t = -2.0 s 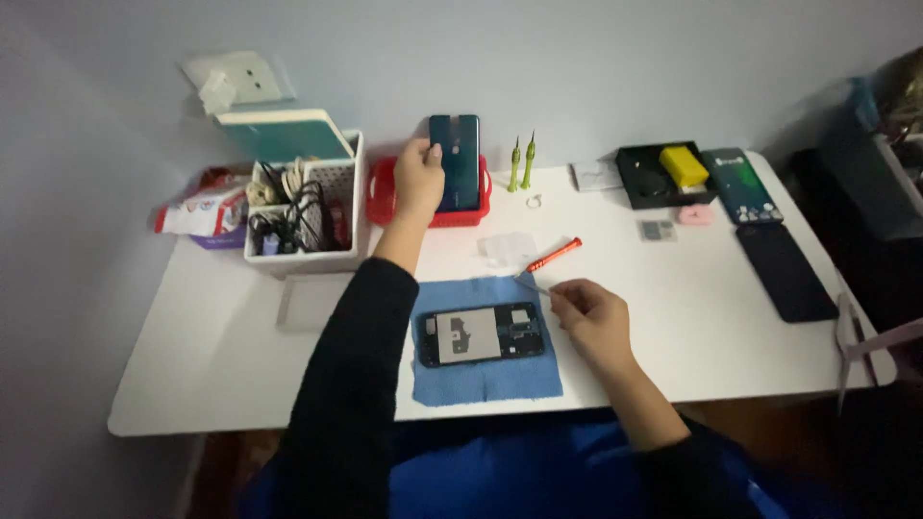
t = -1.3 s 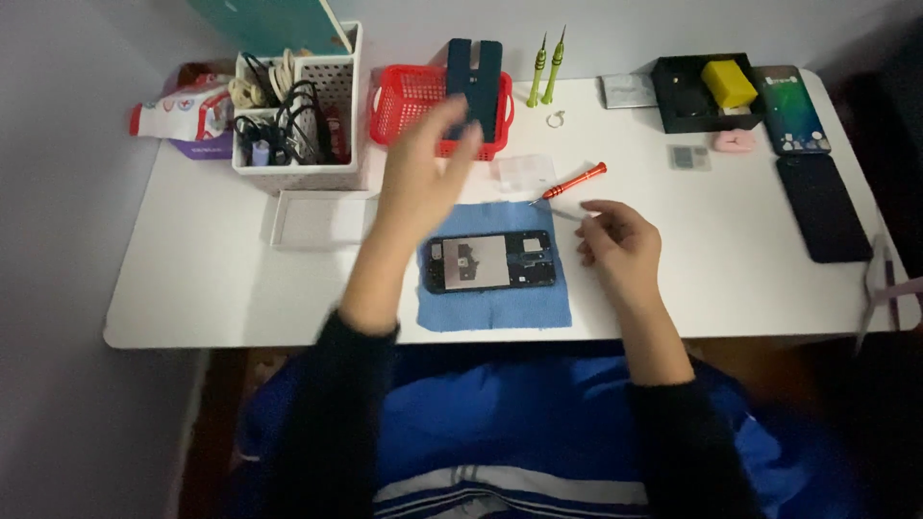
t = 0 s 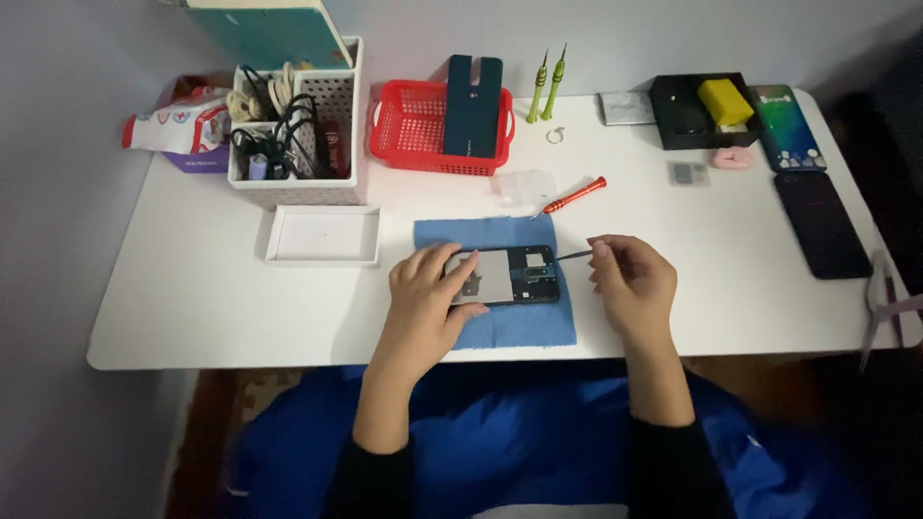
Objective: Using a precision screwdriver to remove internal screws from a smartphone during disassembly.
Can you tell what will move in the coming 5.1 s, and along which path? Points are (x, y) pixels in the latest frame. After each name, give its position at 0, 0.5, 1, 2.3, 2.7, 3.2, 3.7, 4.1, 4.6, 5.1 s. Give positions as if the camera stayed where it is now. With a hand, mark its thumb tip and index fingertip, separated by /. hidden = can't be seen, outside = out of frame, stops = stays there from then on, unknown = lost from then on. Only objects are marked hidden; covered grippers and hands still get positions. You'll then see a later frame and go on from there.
thin metal pry tool: (581, 254) (590, 246) (599, 245) (572, 247) (601, 236) (601, 236) (601, 236) hidden hidden hidden
red precision screwdriver: (573, 196) (573, 196) (573, 196) (573, 196) (573, 196) (580, 192) (613, 221) (598, 216) stops
left hand: (486, 304)/(476, 255) (494, 308)/(484, 254) (496, 308)/(483, 260) (498, 309)/(479, 258) (495, 309)/(478, 257) (493, 311)/(473, 257) (494, 309)/(474, 255) (555, 321)/(534, 261) (587, 341)/(571, 277) (588, 340)/(572, 277)
right hand: (597, 245)/(593, 245) (609, 236)/(601, 237) (626, 234)/(614, 233) (584, 254)/(583, 243) (617, 225)/(622, 207) (602, 188)/(607, 181) (670, 181)/(647, 189) (617, 179)/(580, 195) (612, 183)/(583, 205) (610, 186)/(585, 207)

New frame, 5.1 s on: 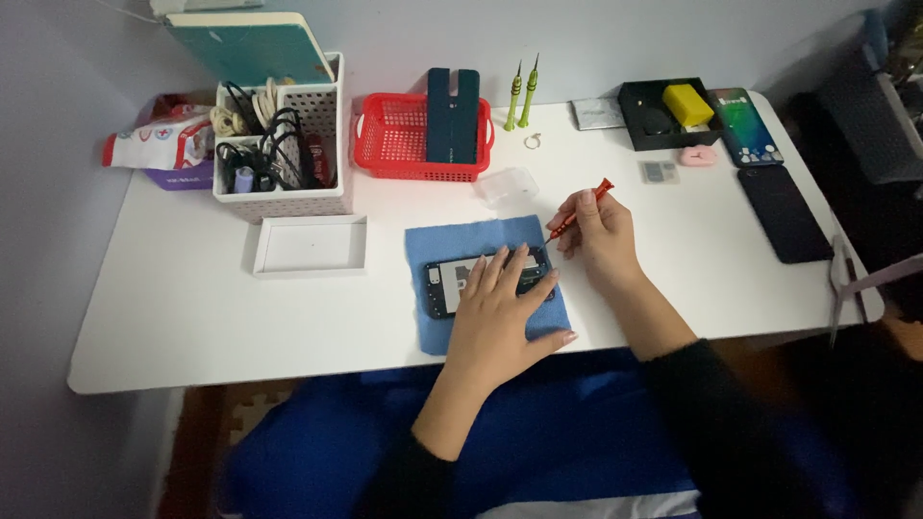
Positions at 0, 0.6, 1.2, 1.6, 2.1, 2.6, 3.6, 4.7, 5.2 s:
red precision screwdriver: (577, 212) (567, 220) (562, 226) (554, 233) (552, 233) (553, 230) (550, 233) (552, 226) (552, 220)
right hand: (584, 186)/(562, 208) (563, 221)/(572, 169) (569, 210)/(563, 184) (555, 218)/(553, 194) (560, 219)/(549, 197) (557, 221)/(550, 195) (552, 223)/(544, 198) (546, 224)/(544, 196) (545, 225)/(543, 188)

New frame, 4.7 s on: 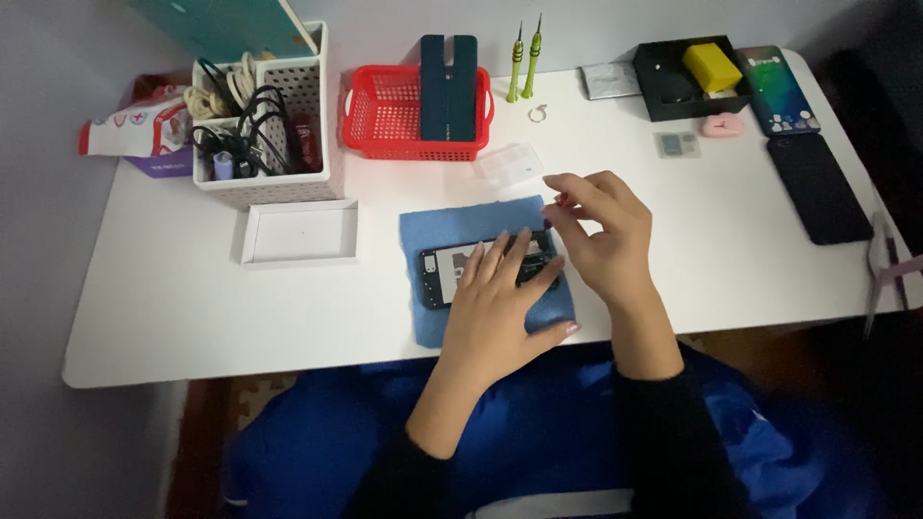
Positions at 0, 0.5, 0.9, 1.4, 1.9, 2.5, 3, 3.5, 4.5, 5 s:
red precision screwdriver: (557, 211) (556, 204) (559, 206) (556, 209) (564, 204) (568, 201) (569, 200) (577, 201) (595, 275) (595, 275)
left hand: (575, 326)/(562, 263) (577, 327)/(562, 262) (579, 328)/(563, 263) (576, 328)/(563, 263) (578, 325)/(564, 263) (579, 327)/(564, 261) (577, 327)/(564, 262) (579, 325)/(565, 264) (579, 329)/(563, 287) (574, 329)/(563, 286)
right hand: (551, 207)/(548, 177) (550, 208)/(547, 168) (562, 211)/(558, 167) (556, 211)/(547, 173) (560, 212)/(565, 172) (566, 212)/(572, 170) (564, 214)/(576, 166) (573, 214)/(585, 161) (618, 238)/(608, 216) unknown

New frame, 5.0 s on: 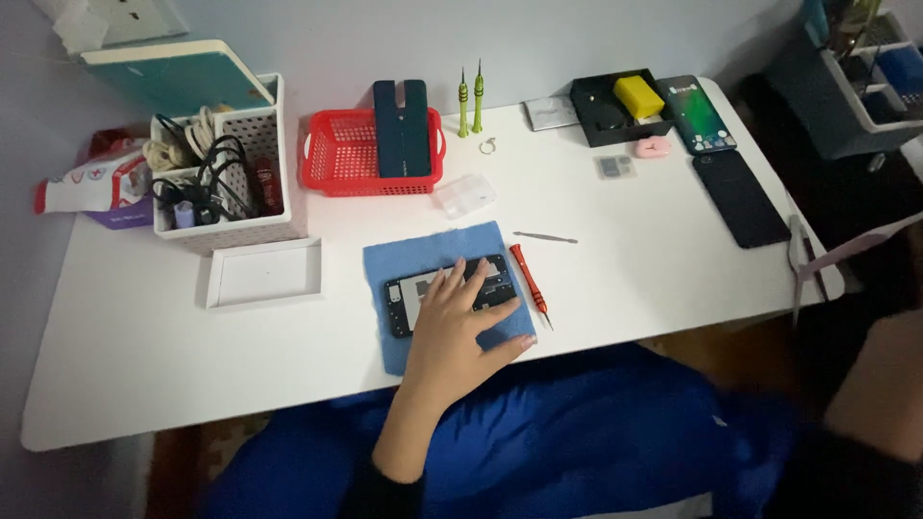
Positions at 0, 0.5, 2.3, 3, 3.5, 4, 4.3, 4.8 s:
small silver and black magnet piece: hidden hidden hidden (498, 251) (495, 253) (497, 251) (484, 267) (480, 277)
left hand: (531, 340)/(519, 301) (533, 338)/(524, 303) (534, 342)/(519, 308) (532, 341)/(520, 306) (531, 339)/(518, 307) (527, 334)/(515, 299) (478, 291)/(477, 278) (479, 290)/(479, 283)

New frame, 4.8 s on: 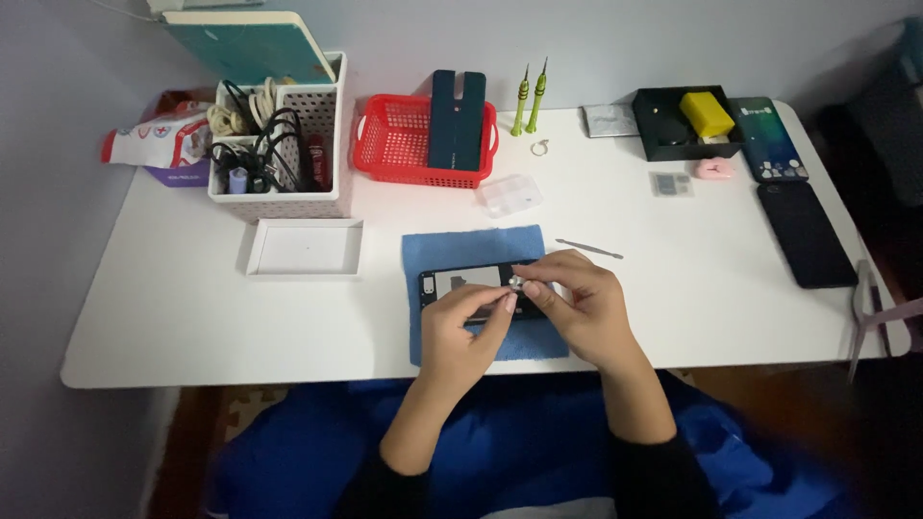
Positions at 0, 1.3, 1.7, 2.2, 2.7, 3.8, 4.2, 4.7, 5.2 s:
red precision screwdriver: (578, 299) (578, 299) (578, 299) (578, 299) (578, 299) (578, 299) (578, 299) (590, 264) (586, 247)
small silver and black magnet piece: (518, 283) (564, 256) (653, 237) (659, 245) (660, 244) (661, 245) (654, 244) (645, 243) (645, 243)
left hand: (516, 296)/(516, 289) (505, 294)/(512, 286) (492, 224)/(493, 222) (487, 216)/(488, 218) (476, 227)/(476, 232) (482, 218)/(477, 222) (524, 309)/(504, 274) stops
right hand: (524, 283)/(517, 269) (564, 261)/(564, 243) (650, 241)/(654, 227) (643, 249)/(642, 234) (643, 249)/(644, 235) (643, 253)/(645, 235) (602, 274)/(607, 263) (572, 280)/(566, 278) (566, 258)/(566, 249)

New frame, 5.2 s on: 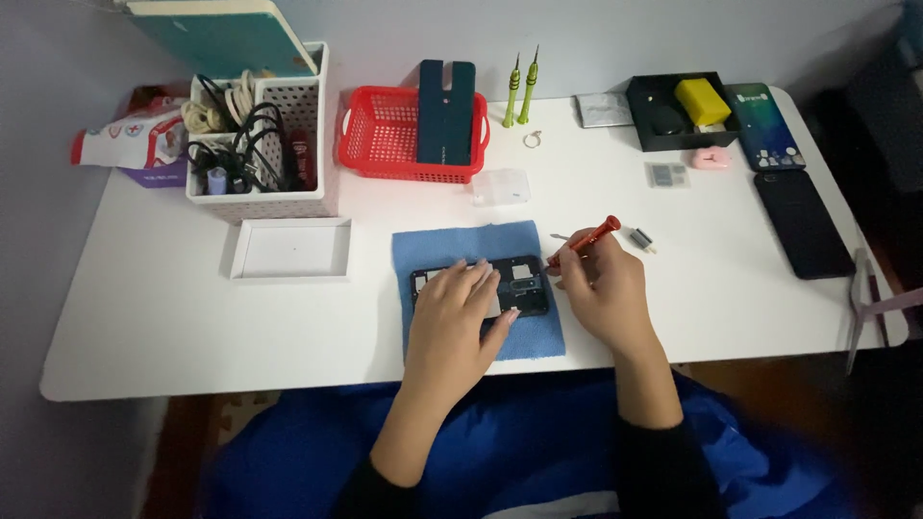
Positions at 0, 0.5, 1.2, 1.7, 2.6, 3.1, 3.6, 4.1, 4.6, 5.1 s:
red precision screwdriver: (583, 242) (570, 238) (554, 258) (552, 262) (554, 255) (554, 259) (554, 259) (552, 259) (554, 254) (556, 250)
right hand: (562, 254)/(562, 245) (557, 264)/(600, 185) (559, 250)/(544, 214) (558, 242)/(546, 215) (551, 255)/(543, 210) (567, 241)/(552, 213) (566, 241)/(559, 214) (561, 245)/(557, 213) (556, 247)/(552, 214) (546, 250)/(549, 218)

